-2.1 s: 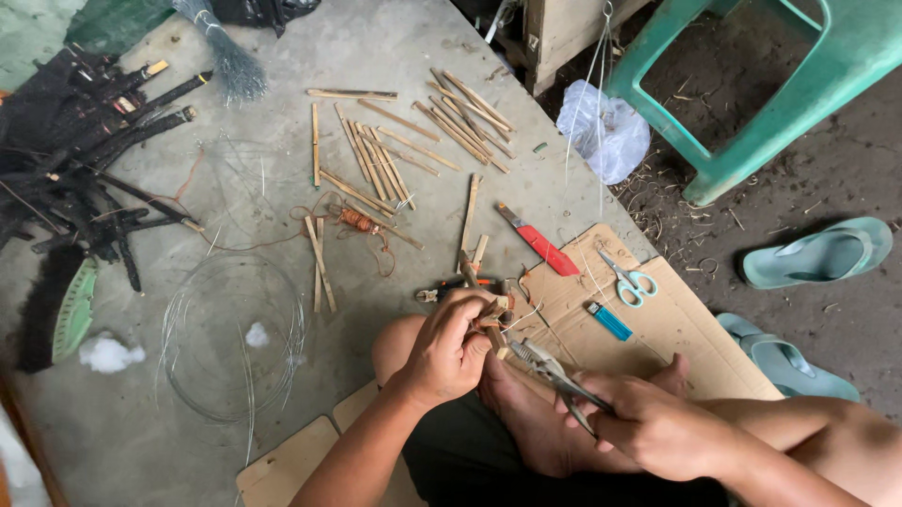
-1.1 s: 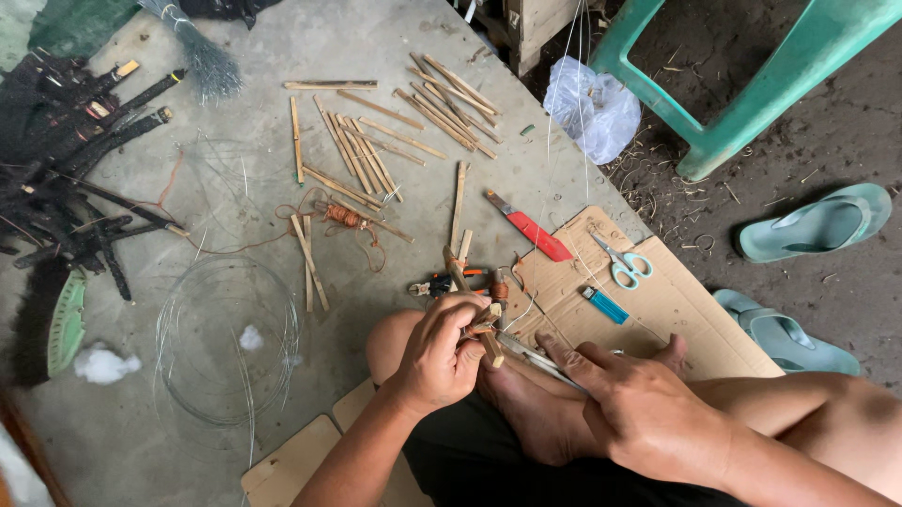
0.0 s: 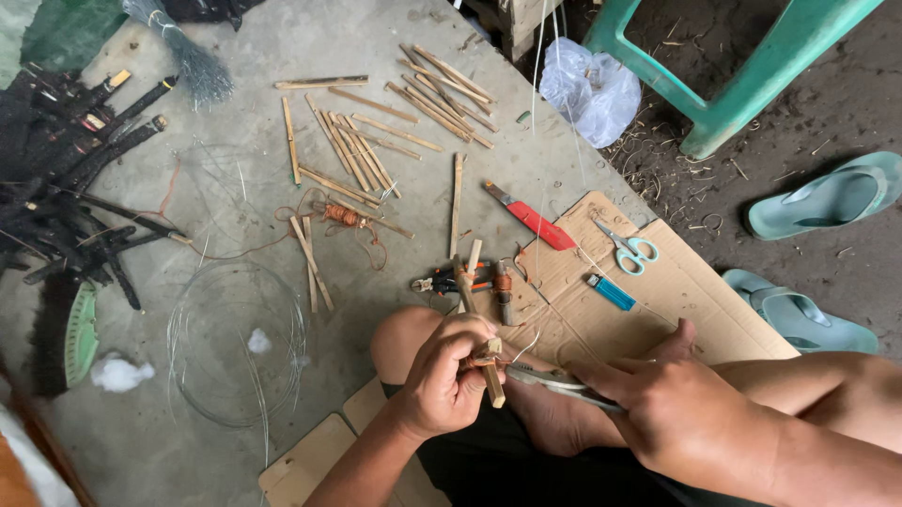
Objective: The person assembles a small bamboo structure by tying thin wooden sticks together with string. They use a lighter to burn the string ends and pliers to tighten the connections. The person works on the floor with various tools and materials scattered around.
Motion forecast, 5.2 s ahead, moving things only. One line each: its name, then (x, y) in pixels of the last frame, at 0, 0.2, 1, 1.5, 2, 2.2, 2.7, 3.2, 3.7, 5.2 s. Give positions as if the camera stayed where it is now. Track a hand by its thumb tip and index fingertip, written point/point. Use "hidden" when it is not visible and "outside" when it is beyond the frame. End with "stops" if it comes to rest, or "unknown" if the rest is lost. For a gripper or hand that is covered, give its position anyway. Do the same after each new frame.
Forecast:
tied bamboo stick frame: (483, 352) (491, 361) (500, 321) (471, 312) (479, 324) (479, 325) (479, 323) (481, 324) (483, 327) (514, 258)
silver metal pliers: (558, 384) (567, 399) (570, 392) (573, 345) (552, 344) (551, 345) (548, 347) (548, 349) (554, 350) (567, 360)
left hand: (496, 363)/(483, 338) (503, 376)/(492, 348) (504, 332)/(504, 305) (482, 319)/(481, 295) (493, 334)/(482, 302) (493, 335)/(481, 302) (488, 335)/(479, 301) (489, 336)/(485, 308) (492, 337)/(488, 312) (507, 332)/(501, 312)
right hand: (610, 415)/(581, 371) (614, 431)/(578, 400) (592, 429)/(553, 428) (624, 389)/(589, 348) (609, 388)/(556, 310) (609, 395)/(560, 317) (610, 392)/(562, 315) (613, 385)/(556, 313) (614, 389)/(568, 324) (598, 388)/(576, 365)

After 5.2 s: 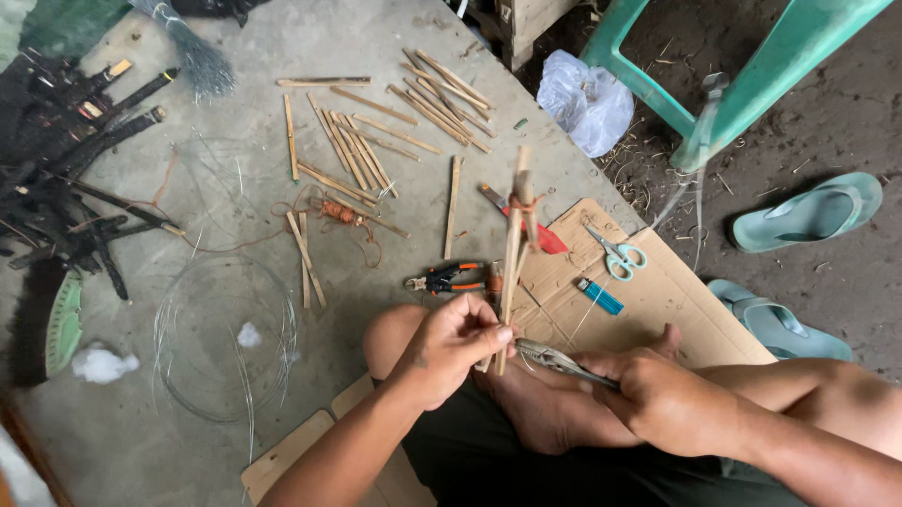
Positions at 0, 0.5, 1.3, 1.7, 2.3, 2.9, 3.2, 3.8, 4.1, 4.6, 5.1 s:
tied bamboo stick frame: (513, 261) (538, 341) (510, 365) (532, 287) (542, 262) (500, 367) (498, 366) (481, 325) (466, 326) (450, 353) (457, 364)
silver metal pliers: (561, 363) (580, 364) (584, 341) (577, 351) (571, 358) (574, 334) (574, 326) (574, 331) (608, 319) (595, 322) (555, 315)
left hand: (503, 333)/(499, 313) (507, 337)/(514, 310) (519, 329)/(527, 307) (506, 322)/(518, 303) (519, 326)/(526, 288) (501, 302)/(509, 278) (512, 316)/(523, 283) (517, 310)/(527, 282) (500, 296)/(505, 271) (500, 295)/(494, 280) (504, 298)/(502, 287)
right hand: (591, 391)/(570, 368) (593, 397)/(564, 385) (595, 373)/(570, 364) (590, 378)/(563, 369) (584, 384)/(566, 375) (590, 365)/(572, 360) (598, 355)/(575, 325) (597, 364)/(586, 358) (616, 363)/(591, 350) (622, 371)/(602, 345) (612, 341)/(560, 283)

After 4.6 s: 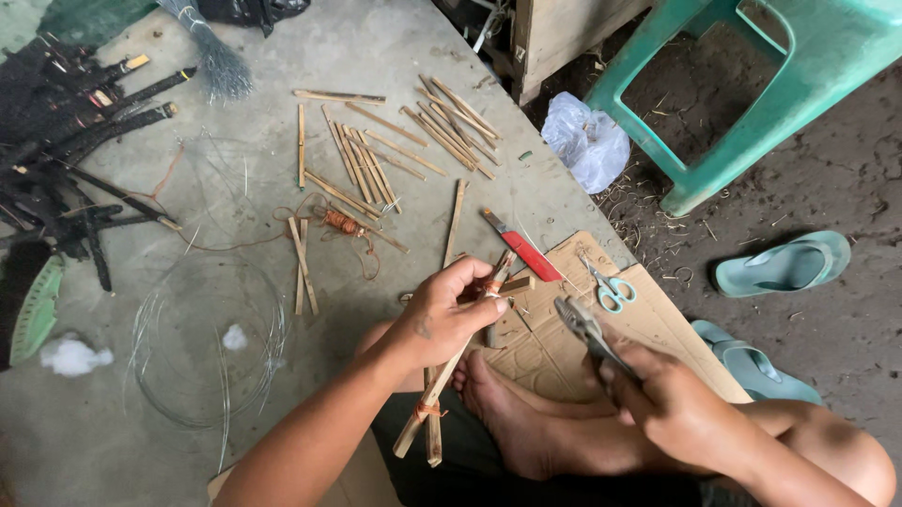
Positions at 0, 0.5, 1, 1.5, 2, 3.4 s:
tied bamboo stick frame: (451, 359) (457, 371) (456, 370) (456, 368) (453, 366) (473, 343)
silver metal pliers: (592, 338) (560, 325) (554, 328) (553, 327) (576, 346) (551, 356)
left hand: (504, 305)/(498, 290) (507, 309)/(505, 299) (503, 309)/(504, 301) (503, 309)/(508, 295) (500, 314)/(511, 298) (477, 277)/(487, 229)
right hand: (614, 387)/(595, 362) (608, 356)/(563, 296) (604, 361)/(556, 302) (602, 366)/(555, 303) (593, 373)/(559, 360) (516, 315)/(515, 285)

